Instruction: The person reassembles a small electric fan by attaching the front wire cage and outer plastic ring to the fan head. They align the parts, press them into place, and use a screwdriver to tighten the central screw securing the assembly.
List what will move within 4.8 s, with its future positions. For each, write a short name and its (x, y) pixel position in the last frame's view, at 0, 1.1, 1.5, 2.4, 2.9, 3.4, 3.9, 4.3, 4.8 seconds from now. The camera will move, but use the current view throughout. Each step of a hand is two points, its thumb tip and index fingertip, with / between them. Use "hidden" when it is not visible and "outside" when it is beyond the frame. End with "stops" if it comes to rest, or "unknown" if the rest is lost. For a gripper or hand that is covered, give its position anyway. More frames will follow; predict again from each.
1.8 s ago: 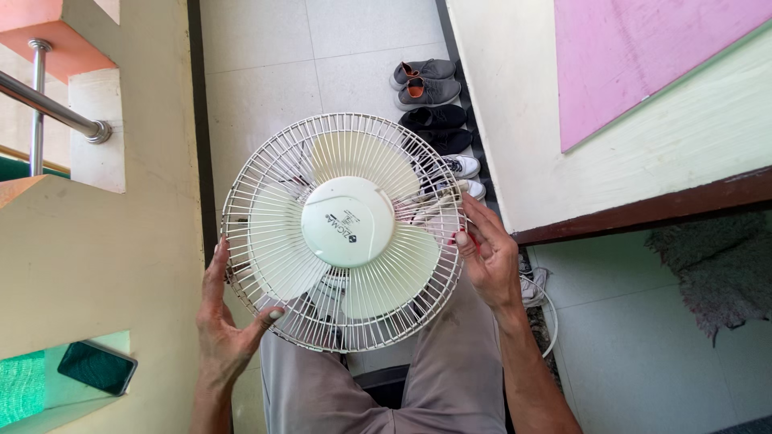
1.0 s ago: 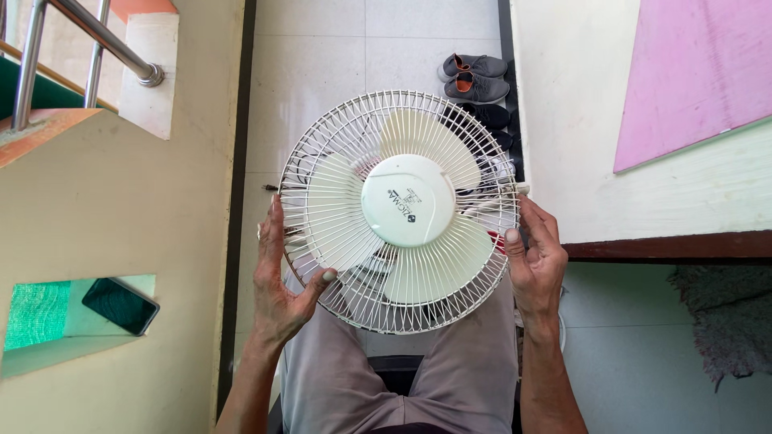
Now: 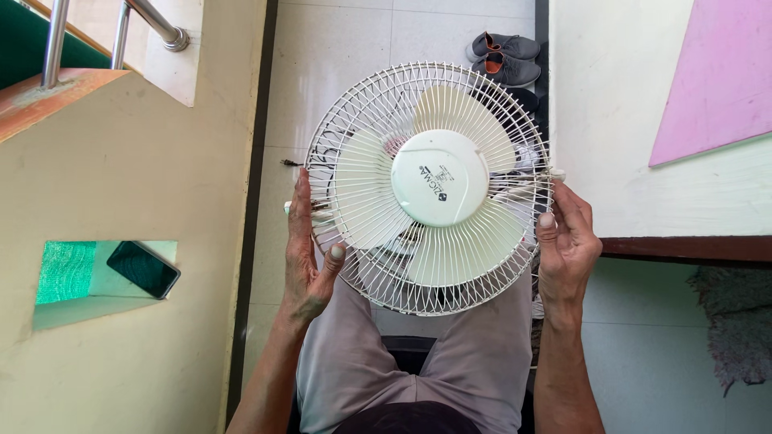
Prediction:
left hand: (344, 247)/(304, 181) (351, 239)/(304, 178) (328, 228)/(293, 165) (391, 273)/(311, 235) (403, 290)/(326, 250) (321, 248)/(287, 197) (326, 190)/(313, 143) (332, 212)/(309, 155) (336, 210)/(310, 161)
right hand: (544, 213)/(555, 184) (542, 219)/(553, 191) (564, 215)/(566, 188) (539, 143)/(539, 104) (514, 134)/(521, 95) (576, 196)/(579, 155) (548, 219)/(564, 182) (536, 212)/(565, 172) (528, 199)/(559, 170)

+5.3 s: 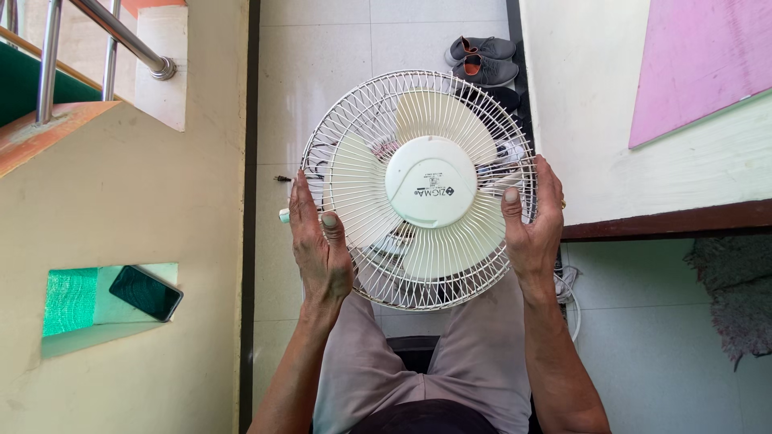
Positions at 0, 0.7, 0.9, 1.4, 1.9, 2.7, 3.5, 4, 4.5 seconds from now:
white wire front fan cage: (427, 184) (425, 185) (427, 184) (426, 185) (422, 183) (436, 176) (428, 190) (420, 183) (410, 189)
left hand: (333, 219)/(304, 177) (321, 216)/(300, 175) (327, 214)/(305, 173) (334, 215)/(304, 175) (278, 231)/(267, 190) (152, 261)/(100, 294) (147, 268)/(96, 303) (291, 258)/(263, 210) (306, 245)/(287, 200)
right hand: (506, 191)/(537, 162) (506, 191)/(535, 161) (510, 190)/(534, 161) (508, 188)/(534, 158) (538, 198)/(533, 170) (536, 218)/(521, 198) (543, 221)/(538, 198) (528, 197)/(525, 162) (527, 199)/(522, 166)

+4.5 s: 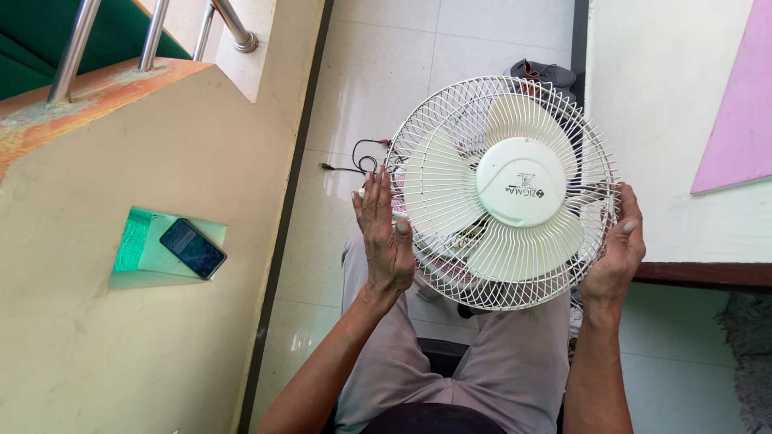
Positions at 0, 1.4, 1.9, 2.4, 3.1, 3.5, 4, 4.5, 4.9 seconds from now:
left hand: (403, 221)/(385, 175) (404, 219)/(391, 170) (408, 217)/(394, 169) stops

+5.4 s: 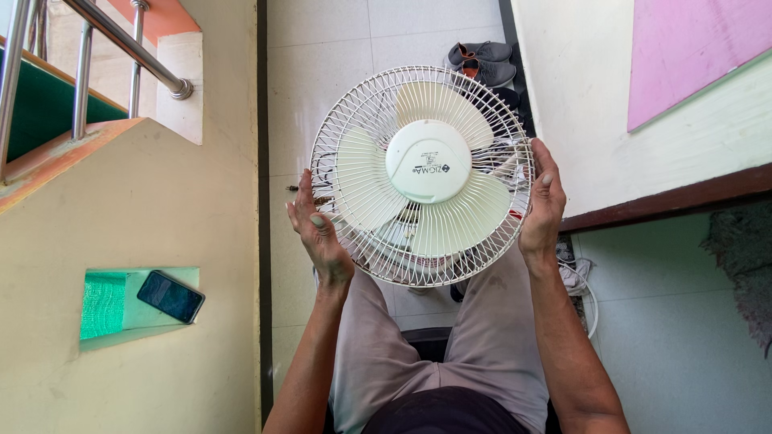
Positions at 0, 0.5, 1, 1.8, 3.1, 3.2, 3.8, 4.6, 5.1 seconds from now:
white wire front fan cage: (426, 168) (423, 190) stops
white plastic ring: hidden (547, 288) (547, 288) (547, 288) (592, 291) (579, 286) (419, 188) (428, 184) (421, 174)
left hand: (319, 217)/(309, 172) (376, 342)/(352, 279) (475, 363)/(473, 346) (478, 360)/(474, 354) (519, 355)/(501, 291) (486, 351)/(473, 281) (304, 237)/(290, 202) (333, 206)/(313, 180) (325, 193)/(311, 172)
right hand: (552, 175)/(535, 144) (749, 158)/(732, 114) (560, 286)/(561, 294) (565, 323)/(560, 328) (709, 306)/(684, 300) (693, 287)/(665, 283) (561, 206)/(548, 182) (542, 174)/(535, 158) (530, 158)/(524, 145)

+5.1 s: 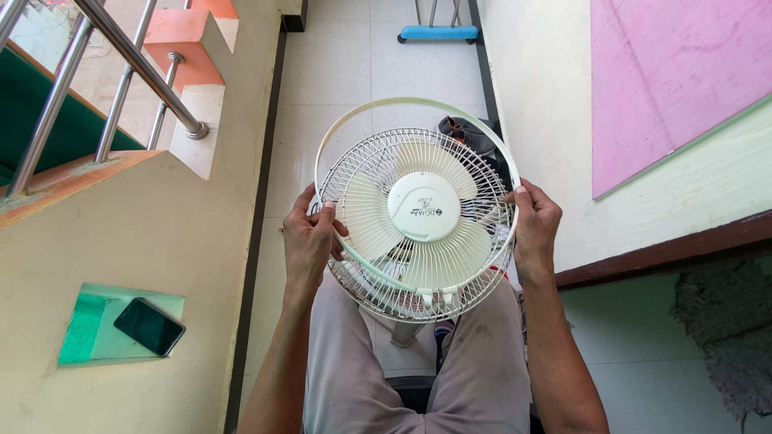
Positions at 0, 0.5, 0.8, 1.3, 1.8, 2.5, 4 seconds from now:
white plastic ring: (417, 199) (418, 214) (420, 212) (425, 214) (425, 203) stops
left hand: (329, 204)/(317, 186) (333, 208)/(317, 196) (337, 221)/(318, 206) (350, 227)/(324, 199) (354, 224)/(325, 193) (346, 227)/(320, 196) (347, 235)/(326, 203)
right hand: (518, 190)/(512, 180) (506, 217)/(507, 201) (507, 218)/(506, 202) (506, 220)/(510, 203) (506, 210)/(510, 198) (525, 212)/(515, 194) (524, 223)/(510, 204)

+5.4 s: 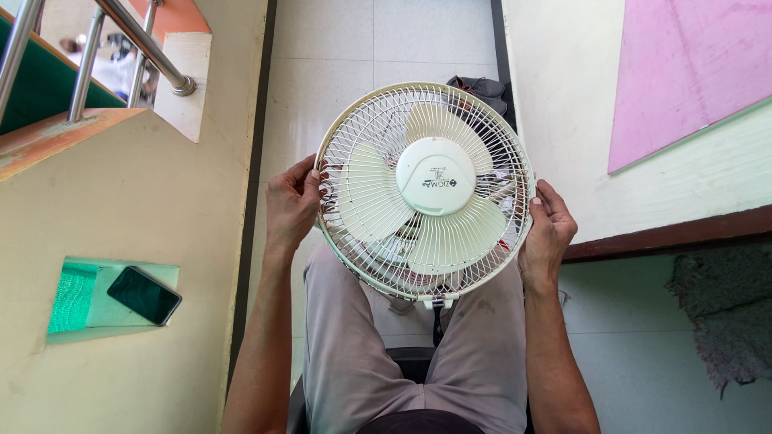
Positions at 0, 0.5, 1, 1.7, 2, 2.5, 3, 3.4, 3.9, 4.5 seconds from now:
white plastic ring: (425, 192) (422, 191) (421, 188) (423, 181) (421, 182) (420, 184) (414, 185) (409, 194) stops
left hand: (316, 170)/(320, 155) (317, 170)/(319, 155) (308, 170)/(297, 163) (339, 245)/(342, 246) (341, 242)/(341, 245) (339, 246)/(339, 245) (344, 257)/(335, 236) (354, 258)/(329, 230) (357, 258)/(305, 231) (355, 264)/(317, 230)
right hand: (535, 199)/(533, 184) (532, 200)/(532, 185) (535, 205)/(525, 201) (517, 241)/(519, 229) (514, 246)/(515, 233) (513, 247)/(516, 233) (510, 249)/(536, 224) (511, 208)/(536, 179) (501, 196)/(528, 168) (494, 198)/(522, 165)

